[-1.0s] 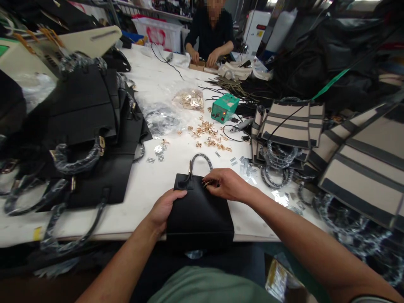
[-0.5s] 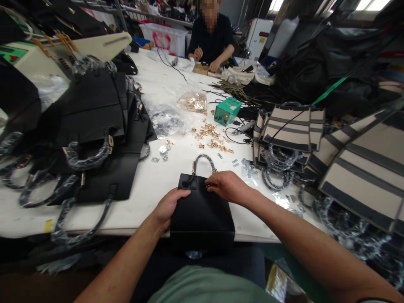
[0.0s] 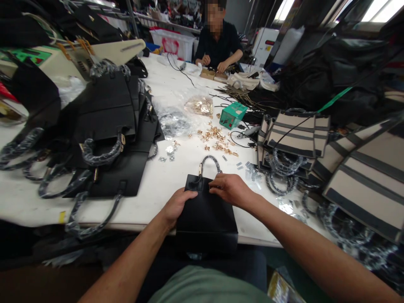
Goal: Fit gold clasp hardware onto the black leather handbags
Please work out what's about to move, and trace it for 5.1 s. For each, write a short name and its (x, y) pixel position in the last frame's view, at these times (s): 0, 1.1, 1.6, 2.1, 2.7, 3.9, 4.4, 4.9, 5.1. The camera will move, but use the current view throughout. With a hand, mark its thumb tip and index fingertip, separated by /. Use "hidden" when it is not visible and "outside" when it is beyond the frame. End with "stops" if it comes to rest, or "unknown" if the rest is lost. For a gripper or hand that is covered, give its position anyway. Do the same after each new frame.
black leather handbag with wrapped handle: (207, 214) (198, 204) (197, 204) (196, 205) (208, 217) (249, 268) (254, 272) (231, 246) (223, 230)
gold turn-lock clasp: hidden hidden hidden hidden hidden (253, 260) (254, 261) (231, 227) (224, 211)
left hand: (197, 194)/(202, 191) (192, 204)/(200, 200) unknown

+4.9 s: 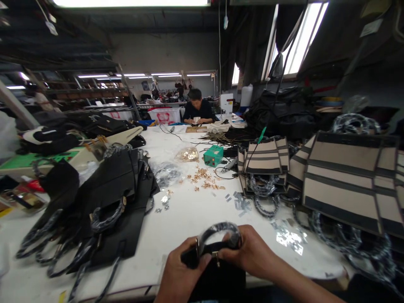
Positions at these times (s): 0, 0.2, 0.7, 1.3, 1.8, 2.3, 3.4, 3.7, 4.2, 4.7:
black leather handbag with wrapped handle: (218, 278) (214, 265) (207, 252) (207, 259) (200, 249) (202, 275) (193, 274) (193, 275) (194, 277) (196, 278)
gold turn-lock clasp: (216, 257) (210, 244) (204, 236) (201, 249) (202, 235) hidden hidden hidden hidden hidden
small gold strap loop: hidden hidden hidden hidden (205, 219) (197, 232) (190, 228) (189, 229) (187, 232) (188, 233)
left hand: (208, 254)/(206, 246) (196, 237)/(189, 230) (190, 233)/(189, 239) (182, 240)/(180, 235) (183, 230)/(185, 231) (183, 224)/(187, 230) (177, 229)/(185, 224) (177, 230)/(184, 224) (179, 231)/(184, 225) (181, 232)/(185, 228)
right hand: (222, 253)/(229, 256) (213, 242)/(220, 241) (212, 207)/(214, 206) (224, 188)/(222, 187) (204, 224)/(204, 220) (198, 231)/(199, 230) (191, 231)/(191, 229) (188, 231)/(189, 229) (187, 233)/(187, 231) (188, 234)/(188, 233)

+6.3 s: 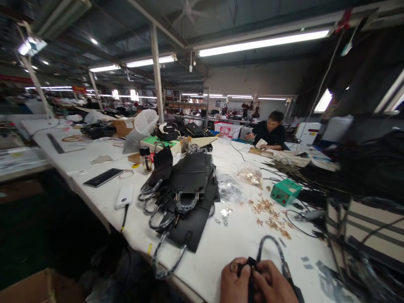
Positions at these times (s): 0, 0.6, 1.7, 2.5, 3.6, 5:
black leather handbag with wrapped handle: (262, 286) outside (270, 293) outside outside outside
gold turn-lock clasp: hidden hidden (270, 283) (272, 274) (273, 274) (264, 293)
left hand: (249, 267)/(252, 269) (251, 267)/(253, 266) (252, 273)/(252, 262) (257, 257)/(251, 253) (261, 260)/(250, 253) outside/(241, 274)
right hand: (253, 269)/(254, 275) (256, 274)/(254, 275) (230, 206)/(231, 201) (263, 214)/(262, 212) (292, 220)/(294, 220) (285, 278)/(278, 286)

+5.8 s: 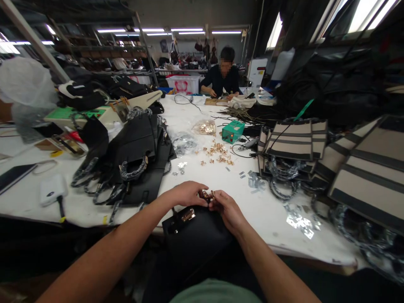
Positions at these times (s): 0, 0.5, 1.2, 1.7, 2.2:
gold turn-lock clasp: (191, 214) (190, 215) (189, 216) (188, 219) (186, 222)
small gold strap loop: (176, 231) (175, 234) (175, 233) (174, 236) (171, 241)
small gold strap loop: (211, 198) (211, 204) (209, 203) (205, 205) (204, 207)
left hand: (207, 207)/(209, 191) (212, 200)/(205, 201) (213, 199)/(206, 197) (201, 200)/(206, 197) (200, 204)/(203, 204)
right hand: (217, 192)/(214, 198) (213, 206)/(212, 209) (211, 207)/(210, 211) (208, 209)/(207, 214) (209, 211)/(207, 214)

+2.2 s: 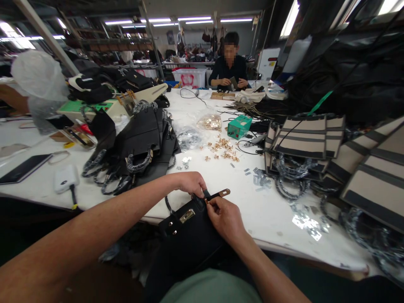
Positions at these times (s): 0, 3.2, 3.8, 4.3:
black leather handbag with wrapped handle: (193, 237) (188, 240) (193, 234) (208, 207)
gold turn-lock clasp: (188, 215) (186, 229) (187, 226) hidden
small gold strap loop: (174, 232) hidden (173, 245) hidden
small gold strap loop: (206, 201) hidden (206, 210) hidden
left hand: (203, 198)/(206, 199) (201, 211)/(202, 210) (202, 209)/(205, 203) (202, 200)/(208, 201)
right hand: (211, 205)/(209, 208) (206, 213)/(206, 217) (211, 214)/(212, 215) (208, 211)/(218, 217)

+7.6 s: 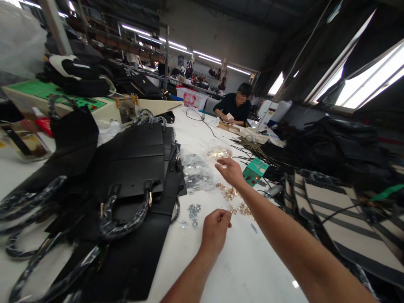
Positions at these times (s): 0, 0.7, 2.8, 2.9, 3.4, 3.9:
stack of beige and black striped bag panels: (344, 223) (344, 223) (344, 223) (344, 223) (356, 220) (364, 217)
right hand: (217, 165)/(217, 162) (226, 188)/(222, 181) unknown

